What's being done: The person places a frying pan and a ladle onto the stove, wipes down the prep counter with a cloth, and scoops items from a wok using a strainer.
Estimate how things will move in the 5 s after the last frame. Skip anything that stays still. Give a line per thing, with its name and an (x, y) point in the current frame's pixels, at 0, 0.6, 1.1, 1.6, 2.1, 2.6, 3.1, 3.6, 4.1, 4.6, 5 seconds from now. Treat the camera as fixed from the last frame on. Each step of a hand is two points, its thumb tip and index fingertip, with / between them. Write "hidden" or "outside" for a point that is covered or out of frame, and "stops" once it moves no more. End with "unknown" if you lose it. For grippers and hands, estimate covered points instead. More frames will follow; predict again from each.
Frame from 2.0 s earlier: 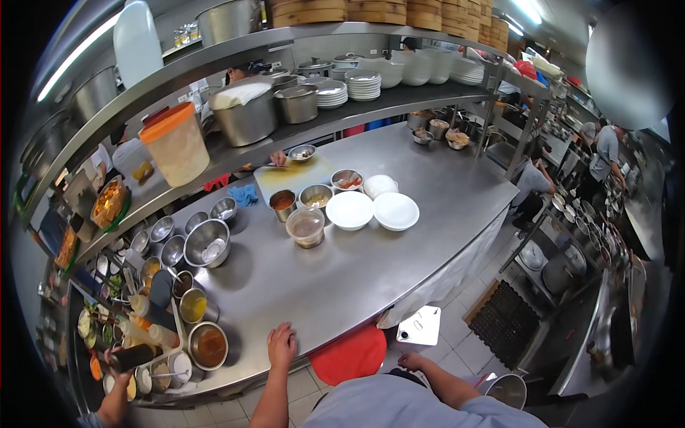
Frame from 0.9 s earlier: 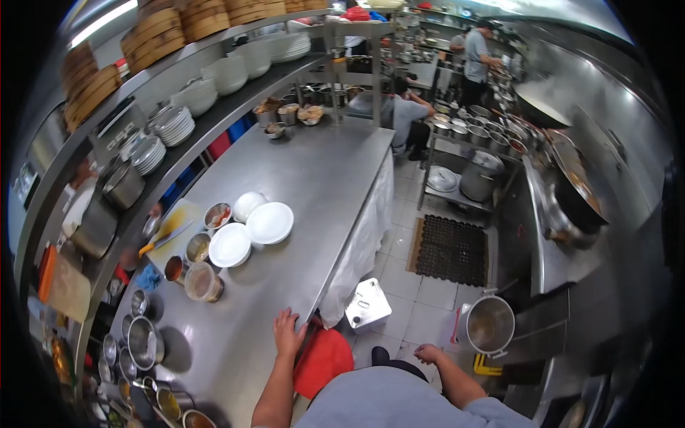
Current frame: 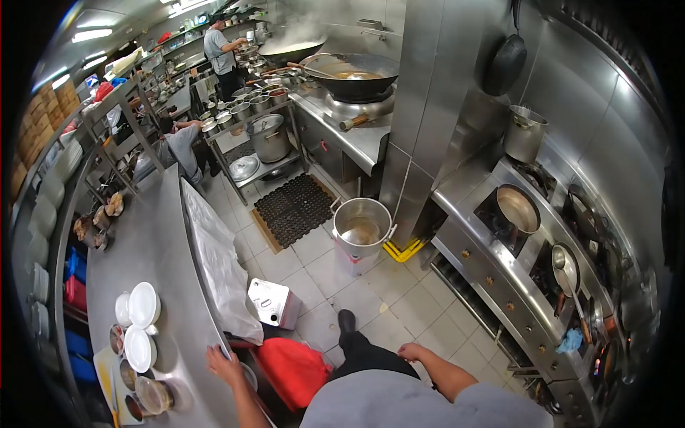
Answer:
mesh strainer with wooden handle: hidden (595, 321) (595, 321) (595, 321) (596, 320) (616, 297) (614, 230) (599, 227) (581, 212) (582, 209) (611, 224)
left hand: (230, 353)/(216, 345) (339, 359)/(336, 353) (378, 349)/(374, 346) (417, 331)/(414, 330) (420, 322)/(418, 321) (417, 295)/(414, 295) (425, 302)/(422, 305) (456, 297)/(452, 301) (459, 296)/(454, 299) (455, 297)/(451, 301) (449, 303)/(445, 306)
right hand: (398, 354)/(398, 354) (420, 361)/(421, 359) (467, 355)/(467, 357) (533, 352)/(526, 354) (609, 340)/(604, 339) (614, 288)/(612, 288) (610, 249)/(612, 248) (604, 243)/(604, 242) (592, 233)/(591, 232) (597, 241)/(596, 236) (614, 249)/(616, 245)

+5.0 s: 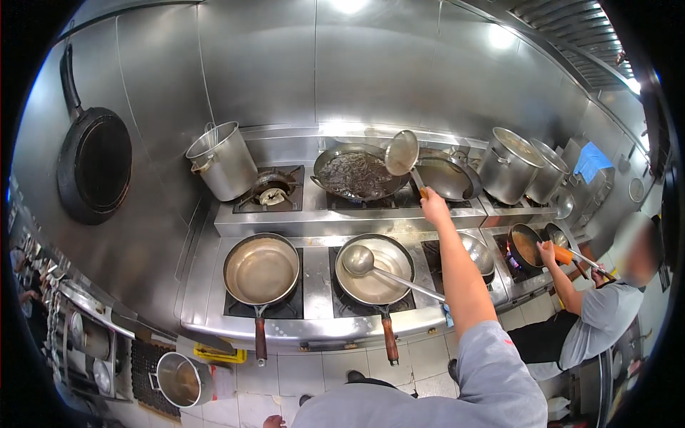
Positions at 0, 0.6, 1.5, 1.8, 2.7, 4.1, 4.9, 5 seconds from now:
mesh strainer with wooden handle: (402, 155) (369, 182) (372, 158) (385, 171) (477, 247) (472, 259) (462, 259) (462, 259)
left hand: (282, 415)/(283, 416) (282, 418)/(284, 420) (279, 413)/(283, 416) (279, 415)/(283, 417) (263, 403)/(263, 403) (343, 419)/(340, 418) outside (342, 422)/(341, 422)
right hand: (424, 197)/(426, 186) (397, 205)/(395, 204) (396, 206)/(398, 195) (415, 219)/(412, 216) (491, 305)/(495, 289) (487, 280)/(476, 283) (494, 293)/(489, 296) (482, 314)/(478, 316)

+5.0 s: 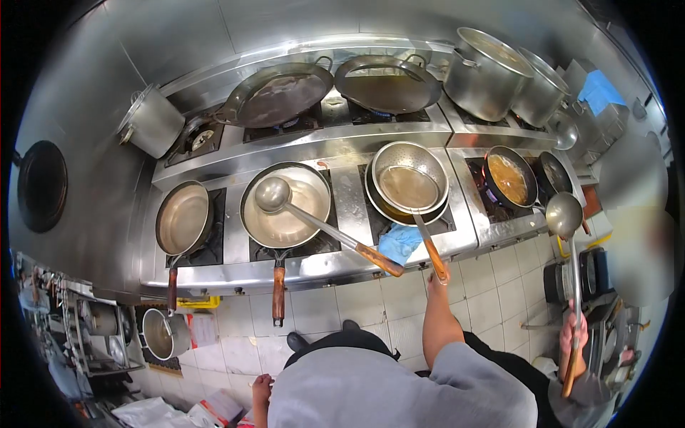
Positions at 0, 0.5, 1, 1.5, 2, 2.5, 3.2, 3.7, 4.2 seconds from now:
right hand: (442, 259)/(437, 261) (429, 263)/(428, 263) (431, 263)/(428, 263) (428, 262)/(427, 262) (425, 265)/(428, 261) (422, 262)/(422, 262) (428, 260)/(420, 267) (433, 259)/(428, 262) (426, 261)/(427, 263)

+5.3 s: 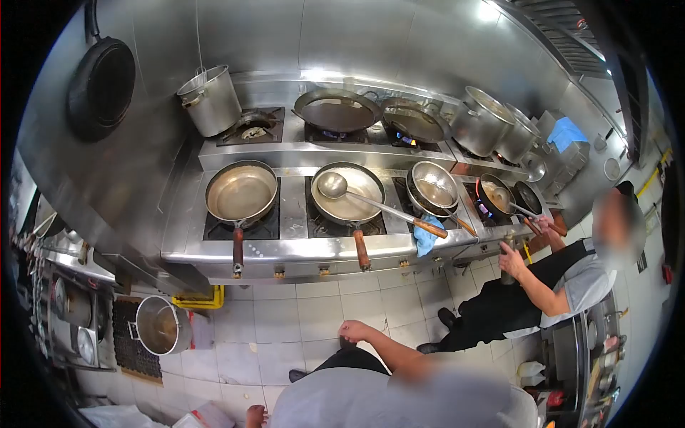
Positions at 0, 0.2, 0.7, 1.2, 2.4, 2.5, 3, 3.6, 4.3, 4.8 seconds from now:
left hand: (264, 403)/(264, 402) (251, 403)/(252, 402) (268, 395)/(268, 393) (276, 386)/(274, 385) (295, 372)/(294, 374) (297, 372)/(296, 375) (295, 372)/(295, 374) (302, 364)/(302, 366) (312, 360)/(309, 360) (299, 362)/(297, 362)
right hand: (340, 329)/(344, 333) (346, 333)/(350, 336) (345, 325)/(348, 326) (397, 296)/(398, 300) (438, 252)/(433, 256) (438, 253)/(434, 256) (436, 254)/(434, 256) (436, 255)/(437, 255) (433, 260)/(439, 259) (383, 289)/(382, 288)

